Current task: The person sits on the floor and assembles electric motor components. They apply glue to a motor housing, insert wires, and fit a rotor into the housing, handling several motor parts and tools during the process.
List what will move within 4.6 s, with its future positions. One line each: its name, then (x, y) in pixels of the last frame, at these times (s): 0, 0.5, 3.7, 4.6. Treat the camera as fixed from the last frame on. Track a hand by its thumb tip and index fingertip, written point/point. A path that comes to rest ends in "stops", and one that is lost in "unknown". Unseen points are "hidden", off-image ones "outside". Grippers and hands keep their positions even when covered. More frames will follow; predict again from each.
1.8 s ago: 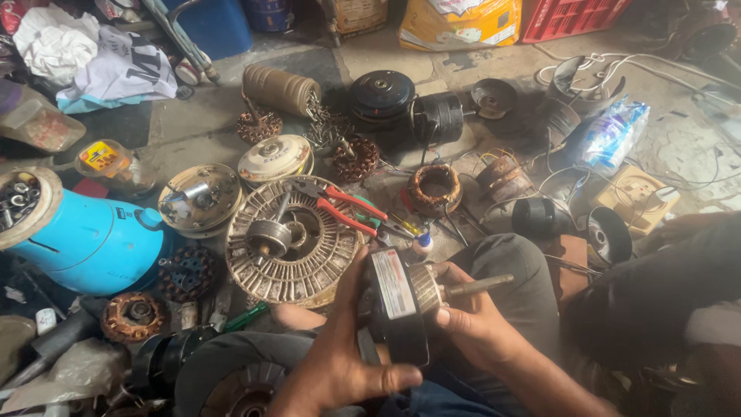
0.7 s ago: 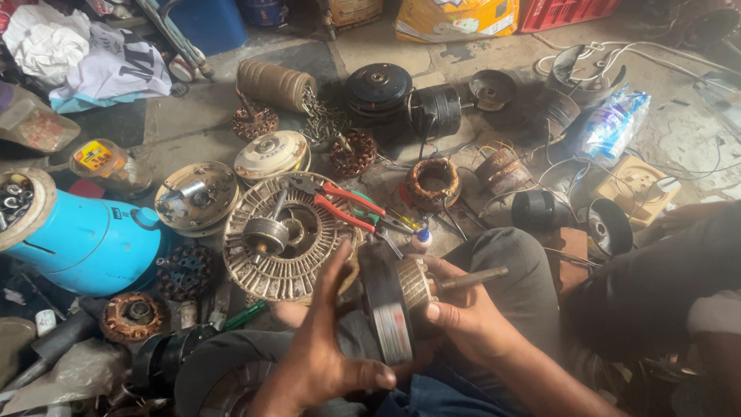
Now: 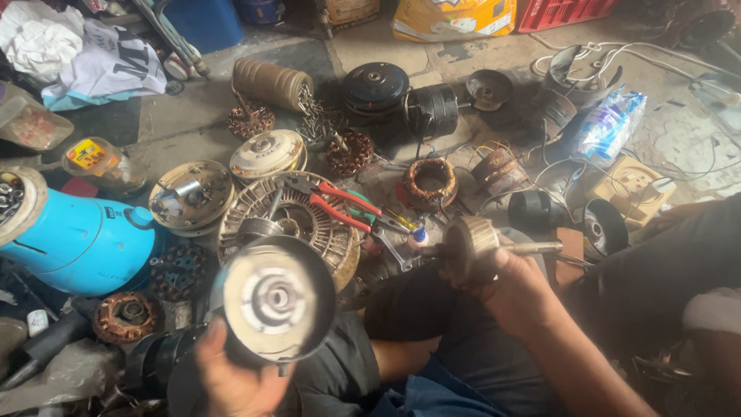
black motor housing with white label: (276, 299) (394, 334) hidden (378, 334)
large rotor with long shaft: (477, 250) (496, 232) hidden (265, 267)
copper-wound stator ring: (430, 183) (430, 183) (418, 173) (416, 176)
left hand: (212, 331)/(252, 279) (363, 317)/(367, 310) unknown
right hand: (505, 255)/(465, 235) (522, 227)/(493, 224) (427, 174)/(430, 158) (444, 172)/(454, 135)

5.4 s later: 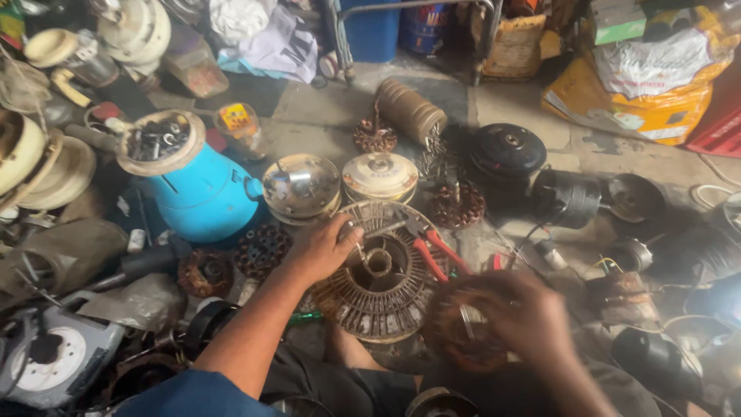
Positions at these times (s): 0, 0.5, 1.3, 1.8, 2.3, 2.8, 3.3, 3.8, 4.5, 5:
black motor housing with white label: (442, 405) (442, 405) outside (453, 375) (433, 351) (419, 347) (365, 313) (348, 310) (371, 293) (379, 299)
large rotor with long shaft: (350, 235) (353, 234) (366, 270) (366, 270) (366, 270) (366, 270) hidden hidden hidden hidden
copper-wound stator ring: (472, 322) (400, 283) (429, 370) stops
glue bottle with blue nozzle: hidden hidden hidden hidden hidden hidden (510, 308) (455, 367) (478, 369) (484, 374)
left hand: (358, 234)/(346, 216) (370, 247)/(350, 211) (422, 412)/(417, 393) (409, 350)/(408, 330) (378, 366)/(417, 348) (395, 388)/(404, 347) (367, 401)/(349, 326) (350, 405)/(324, 315) (373, 375)/(357, 309) (381, 381)/(363, 297)
right hand: (479, 300)/(478, 277) (409, 272)/(415, 250) outside/(473, 390) (531, 392)/(501, 349) (510, 346)/(457, 334) (501, 349)/(458, 330) (486, 310)/(523, 312) (465, 350)/(458, 354) (463, 394)/(479, 323) (461, 380)/(494, 327)

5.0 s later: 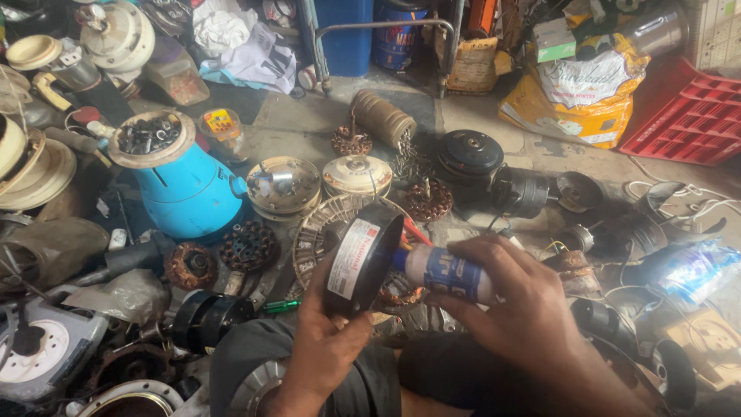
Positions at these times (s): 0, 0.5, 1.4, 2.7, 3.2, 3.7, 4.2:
black motor housing with white label: (362, 261) (365, 260) (357, 259) (323, 263) (304, 323) (333, 273) (370, 276)
glue bottle with blue nozzle: (446, 275) (434, 272) (437, 274) (536, 224) (484, 219) (467, 225) (467, 225)
left hand: (366, 316)/(349, 248) (370, 316)/(347, 250) (353, 315)/(345, 267) (294, 299)/(305, 267) (248, 326)/(255, 314) (322, 308)/(307, 272) (370, 321)/(363, 278)
right hand: (431, 299)/(455, 251) (428, 300)/(438, 254) (434, 296)/(446, 251) (518, 241)/(538, 218) (469, 231)/(483, 219) (499, 224)/(511, 212) (601, 286)/(566, 274)

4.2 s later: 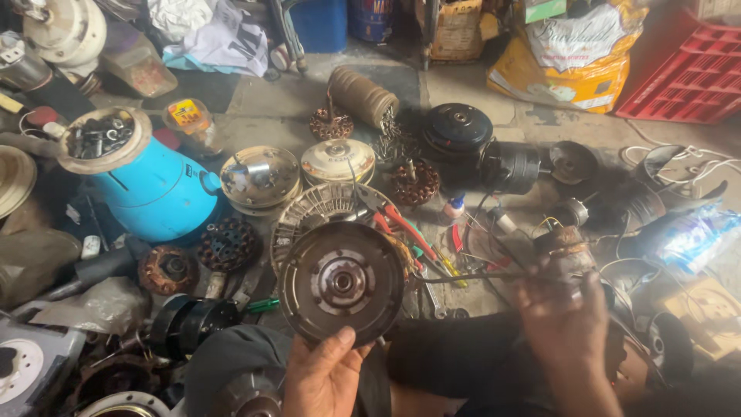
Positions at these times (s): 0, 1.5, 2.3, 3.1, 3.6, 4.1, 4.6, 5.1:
black motor housing with white label: (342, 284) (360, 290) (347, 266) (332, 290) (393, 393) (394, 398) stops
black cable with colored wire ends: (475, 277) hidden (519, 259) (481, 248) (457, 291) (427, 291) (419, 283) (425, 281)
left hand: (342, 333)/(334, 285) (400, 338)/(297, 279) (379, 289)/(301, 225) (269, 285)/(320, 253) (379, 370)/(386, 358) (425, 330)/(405, 277) (397, 286)/(409, 275) (396, 293)/(396, 279)
right hand: (589, 275)/(554, 263) (426, 271)/(416, 271) (508, 319)/(500, 283) (518, 253)/(455, 226) (466, 252)/(446, 251) (434, 274)/(416, 265) (435, 286)/(418, 258) (447, 283)/(439, 268)

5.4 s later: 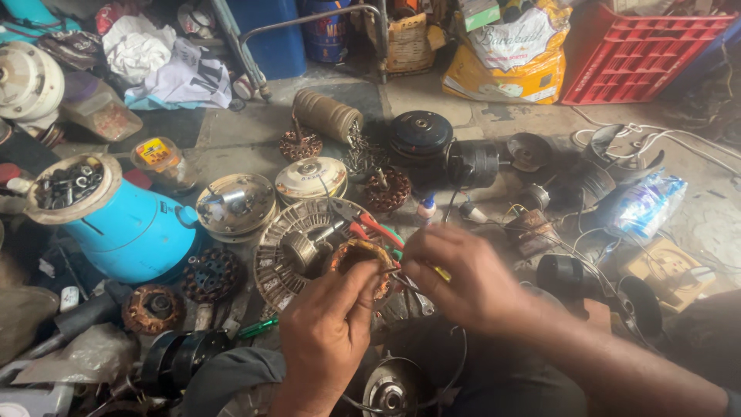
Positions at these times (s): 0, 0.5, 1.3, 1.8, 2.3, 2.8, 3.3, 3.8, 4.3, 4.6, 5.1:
black cable with colored wire ends: (396, 273) (392, 271) (372, 256) (422, 291) (399, 276) (381, 286) (375, 278) (380, 268) (400, 260) (413, 265) (436, 273)
left hand: (374, 278)/(373, 260) (372, 278)/(368, 261) (354, 229)/(353, 222) (392, 230)/(390, 224) (368, 278)/(365, 268) (362, 291)/(363, 279) (369, 300)/(355, 258) (354, 287)/(363, 272) (379, 276)/(385, 264) unknown
right hand: (410, 278)/(407, 258) (404, 276)/(402, 253) (426, 278)/(425, 264) (637, 328)/(638, 322) (436, 282)/(451, 262) (391, 296)/(390, 286) (395, 277)/(393, 266) (410, 243)/(412, 238) (414, 276)/(403, 250) unknown

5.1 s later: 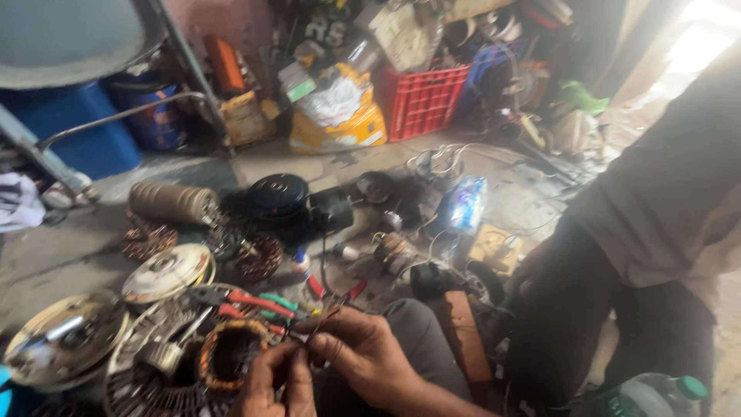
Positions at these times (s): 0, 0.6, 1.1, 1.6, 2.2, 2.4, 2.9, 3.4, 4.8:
black cable with colored wire ends: (301, 336) (289, 357) (286, 347) (282, 341) (260, 343) (261, 338) (261, 345) (258, 353) (229, 315)
left hand: (300, 357)/(294, 347) (262, 363)/(271, 358) (284, 361)/(278, 356) (271, 361)/(261, 345) (247, 360)/(243, 336) (240, 364)/(241, 334) (227, 361)/(235, 327) (231, 370)/(236, 338) (225, 326)/(234, 313)
right hand: (314, 341)/(300, 331) (305, 342)/(298, 338) (301, 336)/(296, 302) (302, 322)/(312, 321) (293, 327)/(285, 314) (292, 315)/(294, 312) (275, 324)/(275, 319) (270, 350)/(274, 334) (254, 322)/(225, 325)

